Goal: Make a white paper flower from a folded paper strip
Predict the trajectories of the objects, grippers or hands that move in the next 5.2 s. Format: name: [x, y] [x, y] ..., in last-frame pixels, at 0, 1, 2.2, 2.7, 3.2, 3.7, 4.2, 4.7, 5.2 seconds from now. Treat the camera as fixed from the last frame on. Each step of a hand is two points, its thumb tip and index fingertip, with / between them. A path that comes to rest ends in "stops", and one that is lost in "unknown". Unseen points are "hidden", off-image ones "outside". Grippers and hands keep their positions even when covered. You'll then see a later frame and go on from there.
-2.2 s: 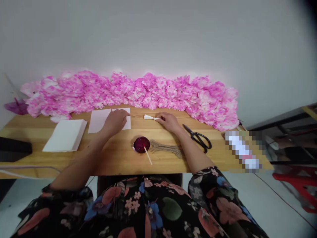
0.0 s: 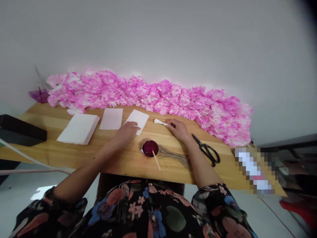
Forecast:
white paper sheet: [111, 119] [110, 125] stops
left hand: [133, 130]/[138, 129] [132, 130]/[136, 129] [123, 182]/[128, 164] unknown
right hand: [165, 125]/[166, 126] [166, 125]/[166, 126] [165, 126]/[166, 126] [165, 125]/[164, 126] [165, 125]/[165, 126] [163, 127]/[161, 126] [162, 125]/[161, 119] [163, 124]/[161, 121] [163, 124]/[160, 123]

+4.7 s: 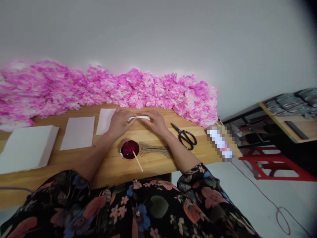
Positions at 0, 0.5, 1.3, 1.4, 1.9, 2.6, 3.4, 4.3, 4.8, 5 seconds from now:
left hand: [136, 117]/[136, 118] [137, 118]/[136, 119] [139, 119]/[137, 116] [139, 118]/[138, 114] [138, 118]/[135, 118] [134, 116]/[134, 114] [130, 118]/[130, 119] [130, 120]/[131, 115] [129, 119]/[129, 120] [131, 119]/[132, 121]

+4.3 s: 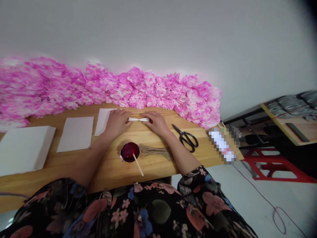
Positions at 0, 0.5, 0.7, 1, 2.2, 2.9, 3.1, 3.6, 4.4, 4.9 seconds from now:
left hand: [130, 121]/[131, 116] [129, 119]/[129, 121] [131, 120]/[132, 122] [132, 120]/[132, 122] [135, 120]/[137, 117] [136, 121]/[136, 121] [136, 120]/[137, 120] [138, 120]/[136, 124] [136, 119]/[138, 119] [134, 121]/[135, 117]

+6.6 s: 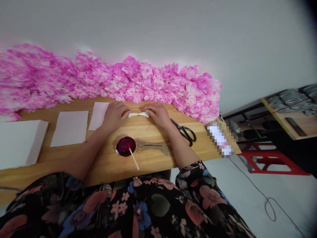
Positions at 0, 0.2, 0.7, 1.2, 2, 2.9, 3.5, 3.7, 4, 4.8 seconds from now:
left hand: [130, 111]/[130, 112] [133, 114]/[132, 115] [128, 112]/[129, 110] [132, 114]/[131, 115] [130, 109]/[129, 114] [136, 114]/[136, 117] [138, 114]/[135, 109] [135, 113]/[135, 112] [136, 114]/[136, 113] [129, 113]/[130, 105]
right hand: [144, 110]/[141, 109] [142, 113]/[140, 113] [148, 108]/[143, 107] [148, 108]/[145, 105] [142, 112]/[141, 111] [138, 111]/[139, 110] [140, 111]/[141, 103] [141, 110]/[141, 102] [136, 115]/[134, 108] [143, 114]/[140, 103]

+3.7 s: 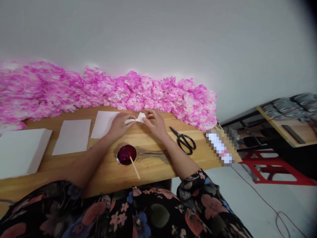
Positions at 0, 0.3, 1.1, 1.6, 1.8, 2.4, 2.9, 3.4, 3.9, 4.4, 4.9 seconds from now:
left hand: [135, 121]/[135, 120] [136, 122]/[137, 121] [130, 121]/[131, 114] [129, 121]/[130, 122] [129, 122]/[131, 123] [132, 124]/[134, 120] [133, 123]/[135, 122] [133, 125]/[135, 124] [133, 127]/[134, 127] [131, 124]/[132, 124] [132, 124]/[132, 120]
right hand: [141, 119]/[141, 111] [137, 124]/[134, 117] [143, 122]/[140, 112] [143, 122]/[140, 121] [141, 123]/[139, 121] [140, 124]/[138, 123] [138, 124]/[137, 123] [137, 124]/[138, 125] [137, 125]/[138, 127] [141, 120]/[140, 122] [144, 118]/[142, 120]

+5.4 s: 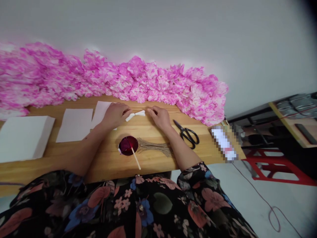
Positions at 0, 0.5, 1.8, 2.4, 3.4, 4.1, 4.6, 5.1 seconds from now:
left hand: [132, 111]/[129, 114] [130, 113]/[130, 114] [140, 113]/[140, 114] [136, 109]/[133, 112] [137, 110]/[135, 114] [135, 106]/[134, 104] [139, 112]/[135, 110] [136, 114]/[139, 112]
right hand: [147, 109]/[148, 113] [147, 110]/[146, 111] [143, 113]/[141, 110] [143, 113]/[141, 111] [141, 115]/[143, 106] [141, 114]/[141, 113] [143, 113]/[141, 112] [144, 112]/[142, 112]

